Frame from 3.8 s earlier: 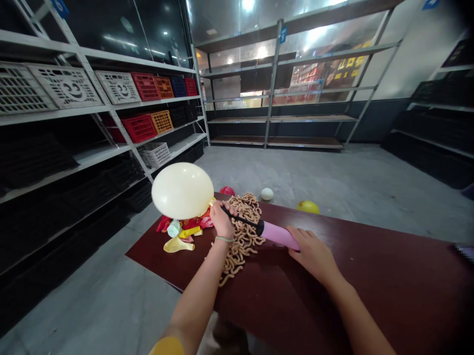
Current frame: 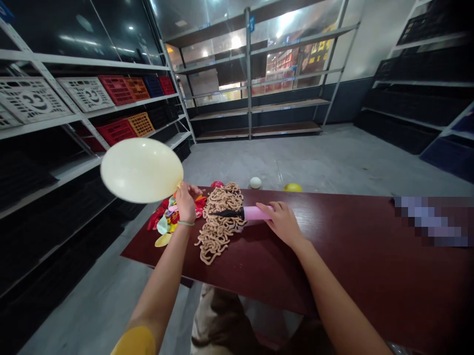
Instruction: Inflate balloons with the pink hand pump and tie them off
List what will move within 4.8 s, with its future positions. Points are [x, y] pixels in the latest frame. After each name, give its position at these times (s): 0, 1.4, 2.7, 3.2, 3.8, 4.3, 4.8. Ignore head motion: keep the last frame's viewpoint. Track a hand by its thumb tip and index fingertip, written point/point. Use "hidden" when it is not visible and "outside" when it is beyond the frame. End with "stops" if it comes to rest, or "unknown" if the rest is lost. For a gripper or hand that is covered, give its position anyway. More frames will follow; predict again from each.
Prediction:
cream balloon: [141, 170] [227, 169] [266, 181] [268, 178] [244, 172] [250, 178] [262, 189]
pink hand pump: [253, 213] [253, 225] [250, 222] stops
short beige string: hidden hidden hidden hidden hidden [237, 202] [235, 184]
left hand: [184, 180]/[189, 190] [240, 200]/[239, 215] unknown
right hand: [270, 217]/[258, 203] [267, 212]/[264, 208] [246, 201]/[244, 200] [250, 198]/[240, 196] [242, 212]/[243, 215] [241, 202]/[241, 204] [240, 164]/[240, 167]

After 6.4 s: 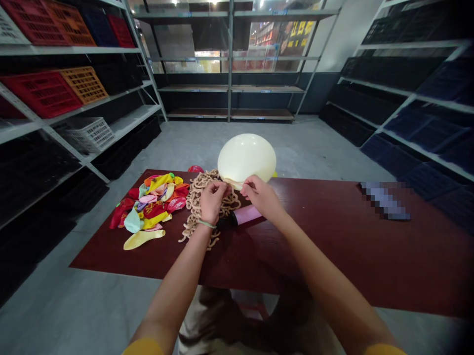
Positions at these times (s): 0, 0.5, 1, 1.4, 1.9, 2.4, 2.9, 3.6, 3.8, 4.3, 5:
cream balloon: [247, 161] [252, 145] [239, 149] [258, 169] [249, 166] [256, 167] [262, 167] [257, 165] [256, 166] [258, 166] [260, 168]
short beige string: [234, 185] [237, 188] [238, 187] [238, 188] [244, 189] [245, 193] [241, 193] [235, 192] [235, 192] [238, 189] [239, 190]
left hand: [226, 182]/[226, 186] [234, 188]/[234, 189] [230, 183]/[227, 186] [229, 188]/[228, 185] [244, 197]/[245, 198] [246, 195]/[245, 204] [248, 203]/[246, 205] [244, 193]/[245, 201] [244, 194]/[246, 201] [242, 190]/[243, 202] [242, 190]/[241, 195]
right hand: [244, 186]/[243, 187] [246, 184]/[242, 182] [248, 187]/[243, 189] [248, 191]/[245, 191] [252, 179]/[250, 180] [257, 190]/[251, 186] [227, 191]/[227, 192] [241, 192]/[237, 190] [241, 191]/[238, 192] [244, 194]/[242, 190] [250, 197]/[249, 199]

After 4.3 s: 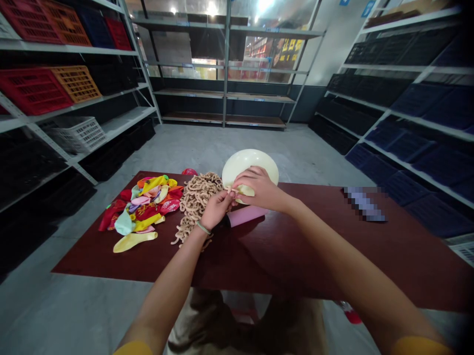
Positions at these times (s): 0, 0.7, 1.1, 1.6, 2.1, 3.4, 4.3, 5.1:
cream balloon: [250, 170] [252, 171] [252, 172] [253, 173] [251, 175] [254, 172] [252, 173] [261, 148]
short beige string: [232, 191] [233, 192] [237, 199] [235, 201] [235, 203] [236, 197] [235, 198] [250, 164]
left hand: [235, 193]/[236, 204] [235, 192]/[234, 197] [242, 202]/[239, 202] [240, 203]/[234, 202] [237, 203]/[234, 204] [236, 193]/[231, 198] [233, 192]/[229, 197] [252, 177]/[246, 169]
right hand: [237, 196]/[235, 192] [243, 199]/[242, 201] [247, 195]/[241, 195] [246, 203]/[243, 204] [248, 201]/[244, 201] [244, 203]/[249, 197] [245, 204]/[247, 211] [264, 190]/[262, 180]

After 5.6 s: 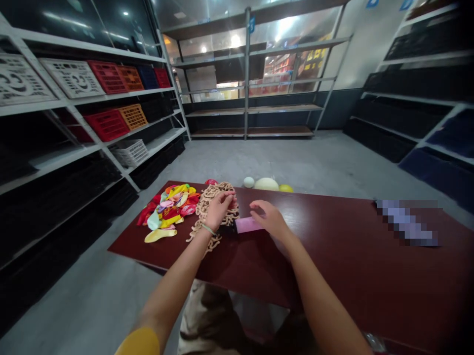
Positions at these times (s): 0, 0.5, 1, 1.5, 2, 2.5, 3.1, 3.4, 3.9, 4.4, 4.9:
pink hand pump: [247, 225] [242, 222] [223, 229] [230, 218] [249, 201] [251, 202] [244, 210] [244, 208] [246, 208] [243, 209] [236, 210]
pale yellow balloon: [158, 235] [158, 235] [155, 235] [178, 217] [225, 191] [220, 193] [205, 188] [206, 187] [211, 188] [208, 187] [201, 190]
left hand: [234, 195]/[234, 194] [177, 231]/[179, 229] [178, 231]/[170, 238] [184, 215]/[183, 219] [228, 192]/[223, 192] [217, 191]/[220, 190] [205, 188]/[204, 185] [209, 187]/[205, 187] [214, 190]/[205, 191] [211, 190]/[213, 186] [204, 184]/[210, 190]
right hand: [254, 212]/[250, 207] [248, 227]/[244, 215] [230, 234]/[229, 220] [236, 225]/[236, 211] [252, 209]/[256, 197] [252, 211]/[256, 198] [247, 217]/[249, 205] [248, 216]/[250, 204] [251, 216]/[254, 203] [248, 217]/[250, 204] [243, 220]/[244, 207]

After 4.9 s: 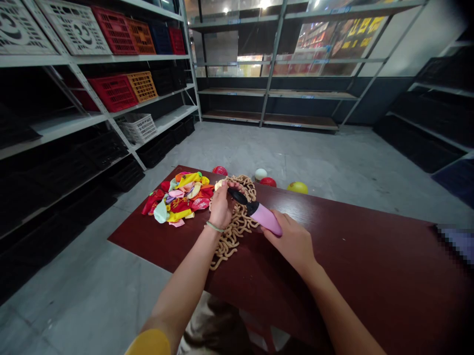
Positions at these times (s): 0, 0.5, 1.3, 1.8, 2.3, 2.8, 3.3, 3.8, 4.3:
pale yellow balloon: [220, 184] [222, 184] [224, 182] [217, 188] [179, 178] [219, 172] [198, 173] [172, 177] [202, 174]
left hand: [225, 179]/[231, 186] [229, 183]/[238, 189] [230, 184]/[243, 182] [225, 185]/[233, 191] [193, 178]/[201, 187] [234, 178]/[237, 189] [219, 179]/[221, 187] [194, 175]/[198, 183] [222, 181]/[227, 190]
right hand: [267, 227]/[270, 211] [264, 228]/[267, 213] [266, 226]/[270, 210] [261, 229]/[266, 212] [279, 224]/[276, 208] [266, 228]/[269, 215] [268, 229]/[272, 216] [281, 222]/[283, 208] [270, 225]/[273, 212]

